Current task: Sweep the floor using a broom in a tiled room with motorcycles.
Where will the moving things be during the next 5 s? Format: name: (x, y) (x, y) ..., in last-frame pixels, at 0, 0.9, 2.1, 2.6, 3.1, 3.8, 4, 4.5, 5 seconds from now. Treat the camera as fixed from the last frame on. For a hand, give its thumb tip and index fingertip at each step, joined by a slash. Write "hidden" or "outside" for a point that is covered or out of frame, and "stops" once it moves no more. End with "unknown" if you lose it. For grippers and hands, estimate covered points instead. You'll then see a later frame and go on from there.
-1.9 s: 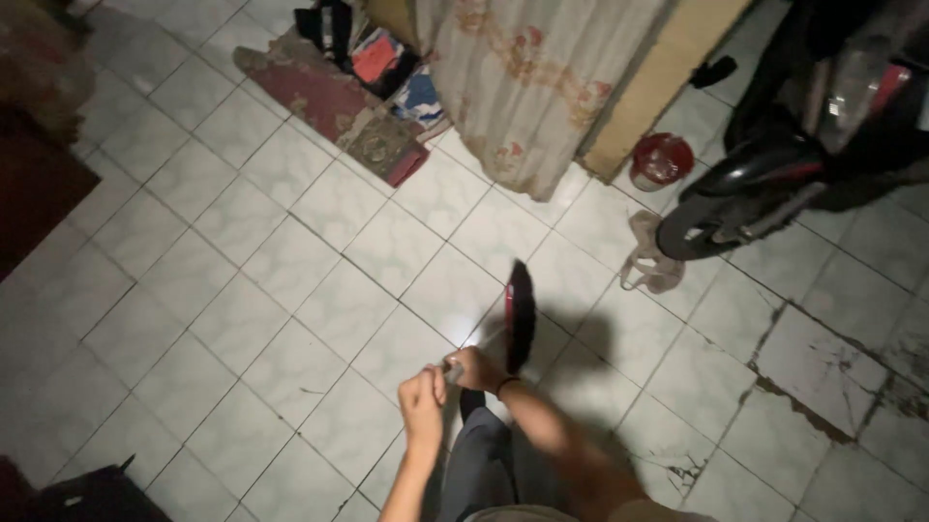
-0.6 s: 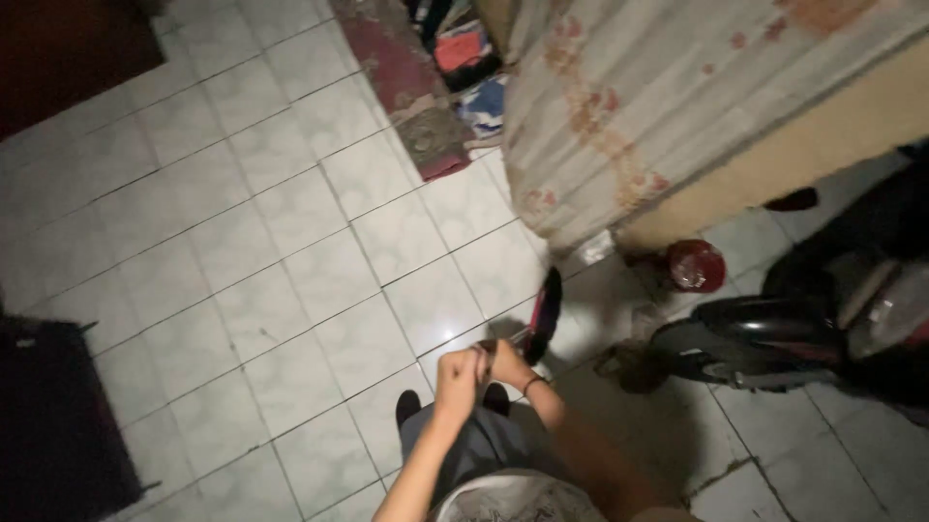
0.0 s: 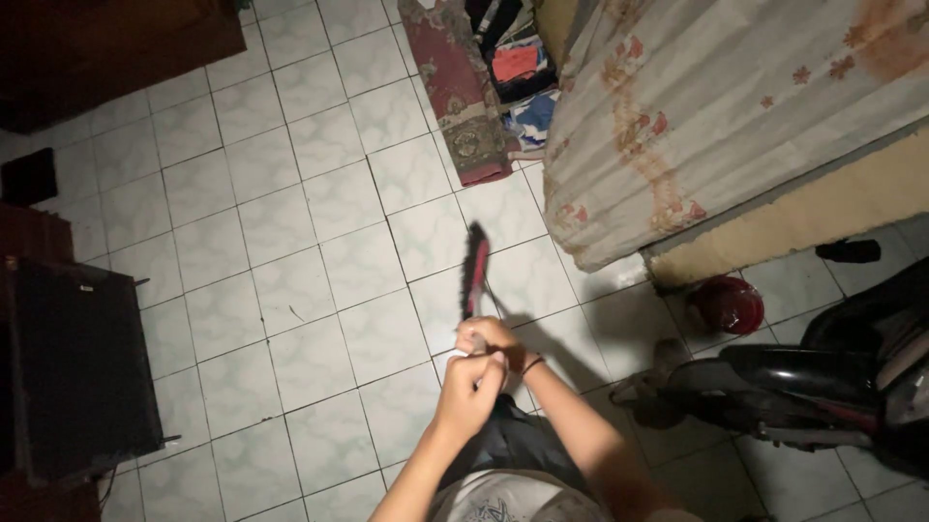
red and black broom with grey handle: (475, 278) (491, 217) (526, 139) (389, 144) (327, 194) (418, 319) (393, 246) (344, 200) (344, 348)
left hand: (500, 357)/(492, 385) (451, 245)/(448, 271) (460, 155)/(467, 182) (369, 152)/(381, 177) (359, 285)/(401, 289) (453, 354)/(483, 342) (427, 280)/(455, 274) (415, 342)/(445, 324) (400, 419)/(424, 402)
right hand: (463, 331)/(474, 337) (451, 274)/(458, 272) (484, 206)/(487, 206) (395, 232)/(401, 224) (389, 290)/(388, 288) (483, 349)/(478, 346) (451, 282)/(450, 283) (427, 296)/(426, 292) (426, 391)/(418, 384)

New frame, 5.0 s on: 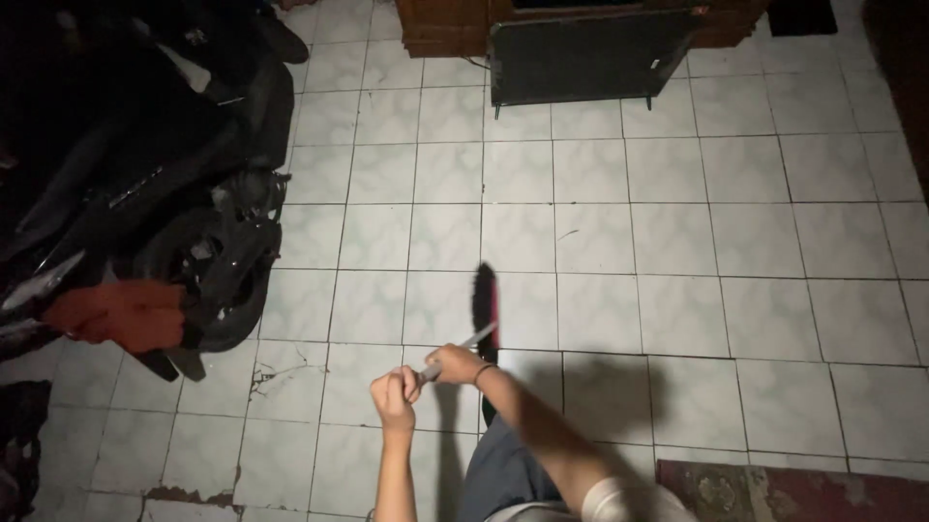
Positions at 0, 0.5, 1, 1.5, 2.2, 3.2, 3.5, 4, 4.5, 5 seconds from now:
red and black broom with grey handle: (489, 322) (605, 303) (493, 253) (584, 241) (619, 223) (617, 246) (538, 189) (567, 196) (663, 211) (489, 112)
left hand: (397, 368)/(403, 396) (479, 302)/(485, 323) (378, 274)/(390, 304) (530, 247)/(533, 273) (404, 182)/(407, 213) (441, 175)/(434, 199) (406, 138)/(402, 169) (475, 146)/(473, 169) (501, 147)/(502, 167) (407, 108)/(412, 137)
right hand: (426, 379)/(436, 371) (519, 331)/(525, 326) (426, 298)/(428, 292) (528, 283)/(528, 281) (472, 241)/(469, 235) (483, 236)/(484, 236) (443, 200)/(444, 198) (486, 207)/(491, 207) (535, 214)/(540, 210) (426, 156)/(427, 156)

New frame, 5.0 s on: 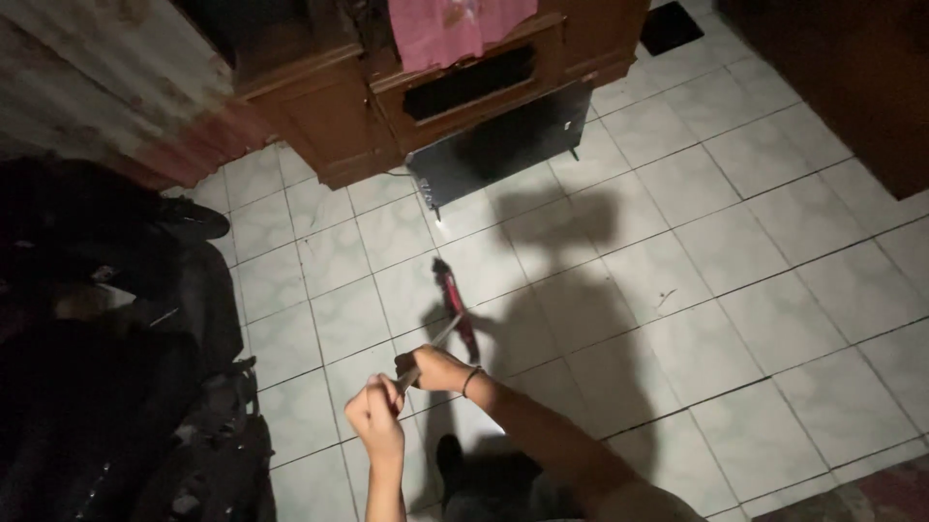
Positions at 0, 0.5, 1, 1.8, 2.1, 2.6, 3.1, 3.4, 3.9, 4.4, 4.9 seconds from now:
red and black broom with grey handle: (457, 313) (456, 320) (557, 341) (484, 264) (515, 258) (572, 226) (415, 128) (430, 146) (513, 185) (449, 112) (510, 105)
left hand: (372, 378)/(391, 407) (403, 324)/(400, 347) (460, 318)/(455, 338) (486, 195)/(480, 213) (546, 187)/(536, 206) (484, 194)/(479, 214) (422, 112)/(415, 132) (424, 132)/(416, 153) (425, 133)/(409, 149) (418, 106)/(409, 120) (483, 94)/(471, 105)
right hand: (405, 375)/(405, 372) (415, 351)/(423, 350) (489, 346)/(491, 332) (470, 245)/(473, 246) (519, 244)/(525, 237) (510, 241)/(509, 230) (417, 186)/(422, 190) (416, 183)/(422, 182) (453, 192)/(456, 185) (421, 146)/(429, 151) (477, 146)/(485, 146)

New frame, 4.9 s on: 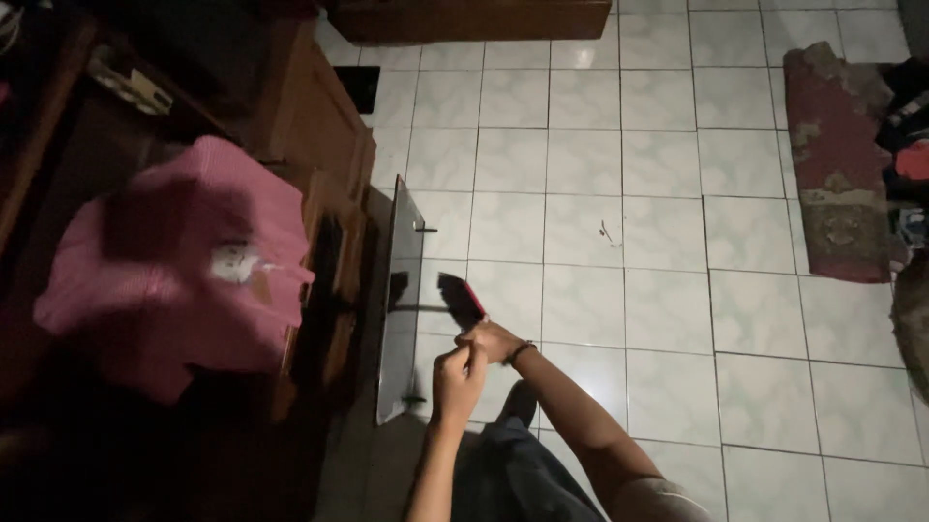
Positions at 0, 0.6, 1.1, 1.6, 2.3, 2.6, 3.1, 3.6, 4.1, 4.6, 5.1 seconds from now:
red and black broom with grey handle: (466, 304) (595, 256) (663, 392) (614, 219) (640, 274) (605, 193) (638, 89) (657, 138) (575, 145) (610, 43) (535, 77)
left hand: (479, 343)/(475, 360) (494, 248)/(485, 284) (610, 286)/(588, 300) (567, 206)/(541, 221) (600, 167)/(570, 175) (585, 118)/(560, 131) (617, 57)/(591, 71) (648, 60)/(630, 66) (558, 77)/(555, 73) outside outside
right hand: (465, 357)/(466, 346) (518, 283)/(516, 280) (595, 333)/(600, 329) (555, 222)/(556, 230) (582, 238)/(588, 233) (551, 166)/(560, 167) (575, 105)/(580, 115) (610, 138)/(616, 144) (546, 122)/(550, 135) (568, 47)/(568, 60) (518, 64)/(521, 76)

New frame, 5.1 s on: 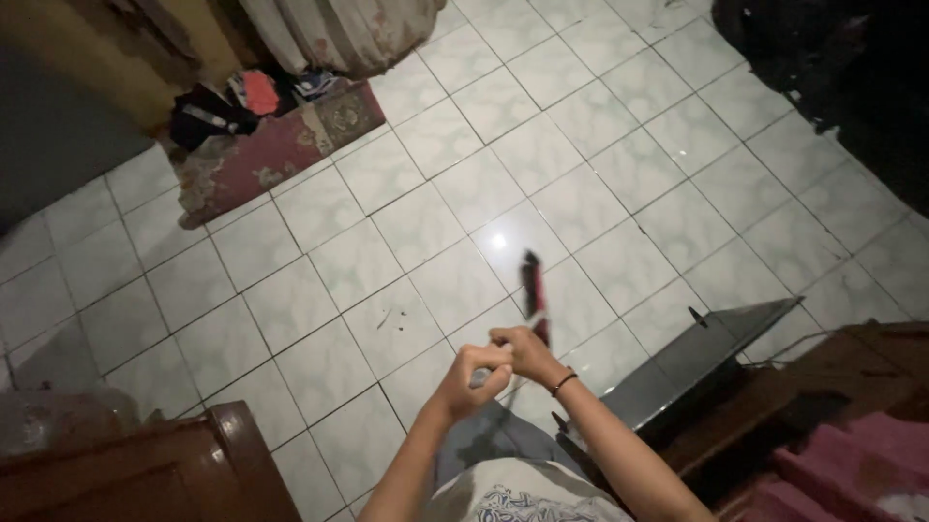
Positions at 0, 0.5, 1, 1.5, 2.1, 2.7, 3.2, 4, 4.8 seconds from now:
red and black broom with grey handle: (536, 304) (538, 376) (420, 438) (480, 484) outside outside outside (452, 516) outside
left hand: (507, 375)/(496, 382) (511, 476)/(503, 480) outside outside outside outside outside outside outside
right hand: (489, 359)/(498, 347) (493, 430)/(503, 418) (407, 489)/(424, 476) (431, 521)/(440, 514) outside outside outside outside outside

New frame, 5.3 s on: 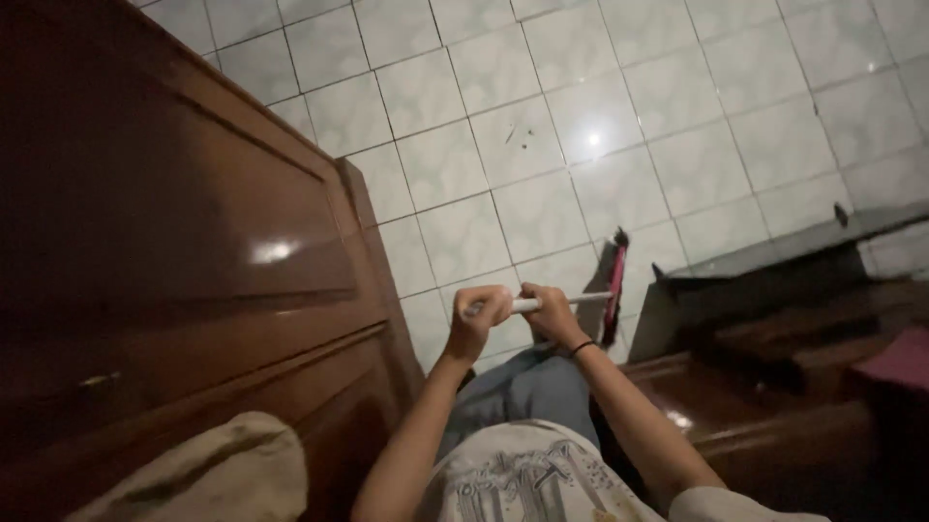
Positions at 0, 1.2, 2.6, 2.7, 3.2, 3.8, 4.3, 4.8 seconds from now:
red and black broom with grey handle: (613, 293) (620, 278) (531, 399) (529, 402) (476, 316) (595, 407) (497, 336) (422, 348)
left hand: (501, 294)/(490, 319) (592, 347)/(571, 363) (456, 384)/(441, 398) (461, 381)/(447, 396) (469, 389)/(440, 398) (497, 398)/(479, 413) (467, 377)/(464, 374) (408, 377)/(412, 394)
right hand: (517, 305)/(524, 301) (553, 316)/(561, 314) (459, 363)/(461, 355) (460, 365)/(465, 354) (443, 341)/(451, 342) (501, 377)/(508, 370) (436, 347)/(445, 340) (402, 377)/(389, 370)

